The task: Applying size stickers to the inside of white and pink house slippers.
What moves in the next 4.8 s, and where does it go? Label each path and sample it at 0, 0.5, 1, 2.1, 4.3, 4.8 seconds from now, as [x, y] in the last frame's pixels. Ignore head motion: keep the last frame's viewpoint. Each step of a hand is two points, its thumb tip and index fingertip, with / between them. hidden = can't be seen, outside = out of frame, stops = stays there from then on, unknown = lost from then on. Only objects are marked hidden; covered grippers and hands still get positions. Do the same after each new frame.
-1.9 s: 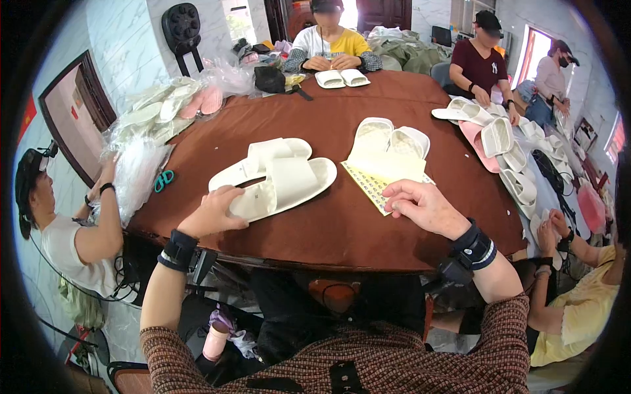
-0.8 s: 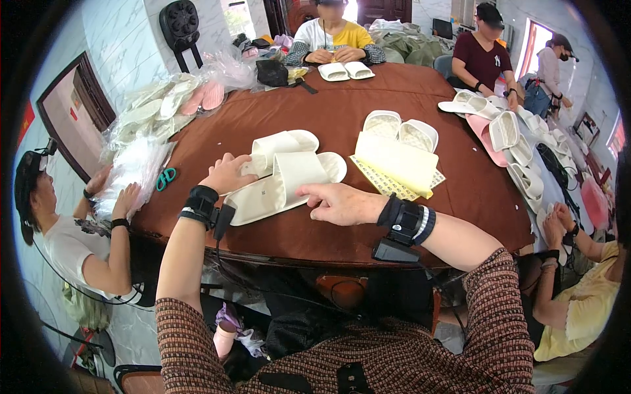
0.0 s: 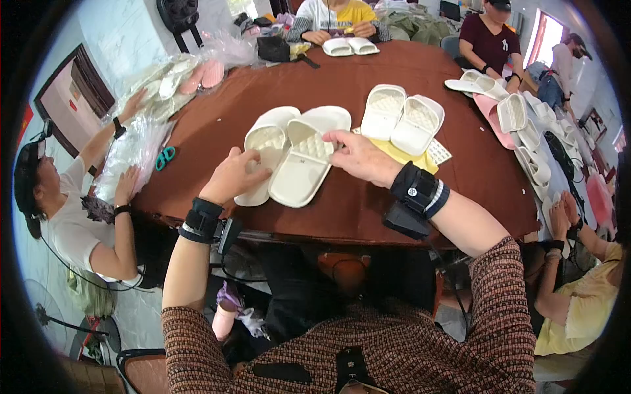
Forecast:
white slipper: [310, 156] [313, 157] [324, 156] stops
white slipper: [264, 153] [270, 166] [271, 169] stops
left hand: [266, 174]/[256, 161] [272, 190]/[271, 176] [309, 217]/[313, 197] [324, 201]/[320, 190] [328, 205]/[326, 190] [329, 205]/[327, 190]
right hand: [329, 159]/[321, 141] [325, 210]/[312, 179] [346, 207]/[340, 191] [335, 162]/[320, 152] stops

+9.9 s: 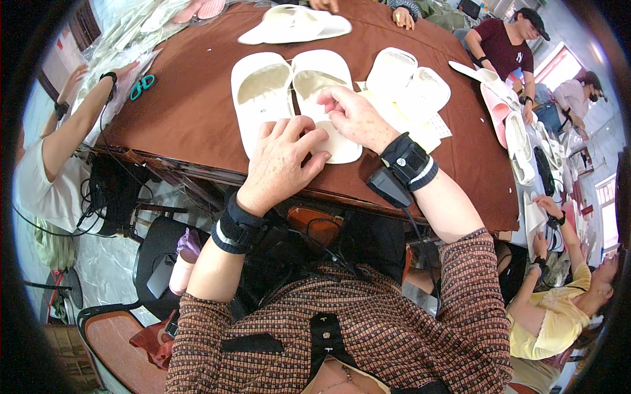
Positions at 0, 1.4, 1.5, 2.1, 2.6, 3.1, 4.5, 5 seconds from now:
right hand: [333, 112]/[320, 100] [328, 103]/[320, 96] [327, 103]/[318, 96] [325, 100]/[316, 94] [328, 102]/[320, 96] [330, 105]/[320, 100] [333, 109]/[325, 105] [333, 109]/[325, 107]

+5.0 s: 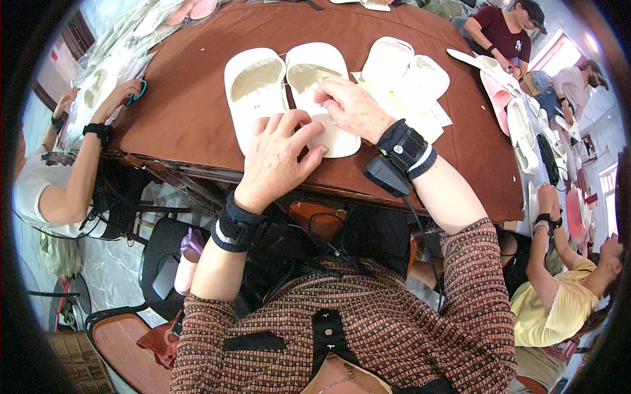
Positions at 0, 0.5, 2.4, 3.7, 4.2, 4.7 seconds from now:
right hand: [330, 101]/[321, 99] [330, 101]/[321, 99] [333, 101]/[318, 92] [323, 93]/[315, 86] [320, 97]/[312, 93] [324, 94]/[315, 87]

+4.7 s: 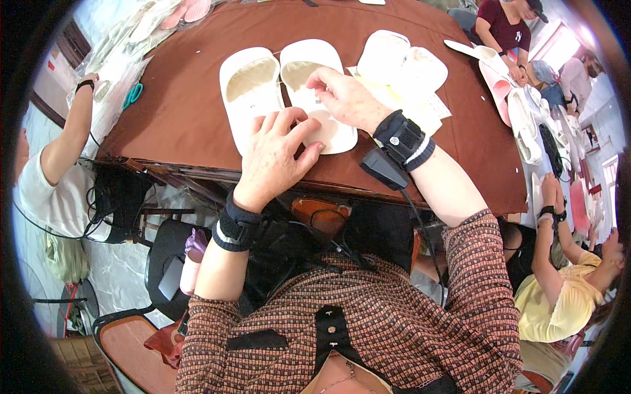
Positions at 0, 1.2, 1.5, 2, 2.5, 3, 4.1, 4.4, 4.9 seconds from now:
left hand: [316, 145]/[314, 126] [316, 145]/[314, 125] [316, 145]/[315, 125] [314, 145]/[314, 125] [313, 145]/[315, 123] [322, 143]/[330, 121] [320, 137]/[333, 116] [320, 138]/[331, 117] [320, 138]/[330, 121]
right hand: [320, 91]/[311, 84] [329, 98]/[321, 90] [329, 106]/[321, 100] [333, 102]/[325, 93] [333, 108]/[327, 101] [333, 106]/[328, 100] [334, 103]/[322, 98] [334, 97]/[326, 90] [330, 103]/[325, 99]

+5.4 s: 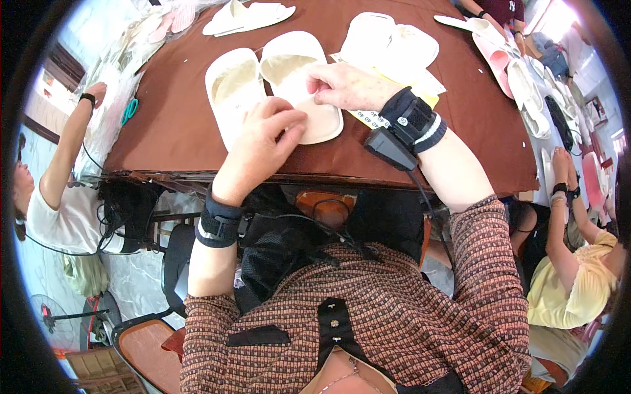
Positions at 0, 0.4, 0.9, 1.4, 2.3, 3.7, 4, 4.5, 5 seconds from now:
yellow sheet of size stickers: [370, 117] [370, 117] [370, 117] [370, 117] [370, 117] [361, 98] [379, 107] [385, 117] [385, 117]
left hand: [299, 131]/[303, 119] [283, 123]/[286, 108] [286, 124]/[288, 109] [287, 124]/[289, 108] [287, 122]/[288, 107] [217, 100]/[220, 88] [219, 105]/[220, 97] stops
right hand: [317, 96]/[314, 89] [318, 97]/[315, 91] [319, 91]/[318, 87] [322, 91]/[321, 87] [320, 93]/[319, 90] [308, 46]/[305, 40] [304, 56]/[277, 39] [289, 51]/[245, 52] [281, 55]/[261, 56]

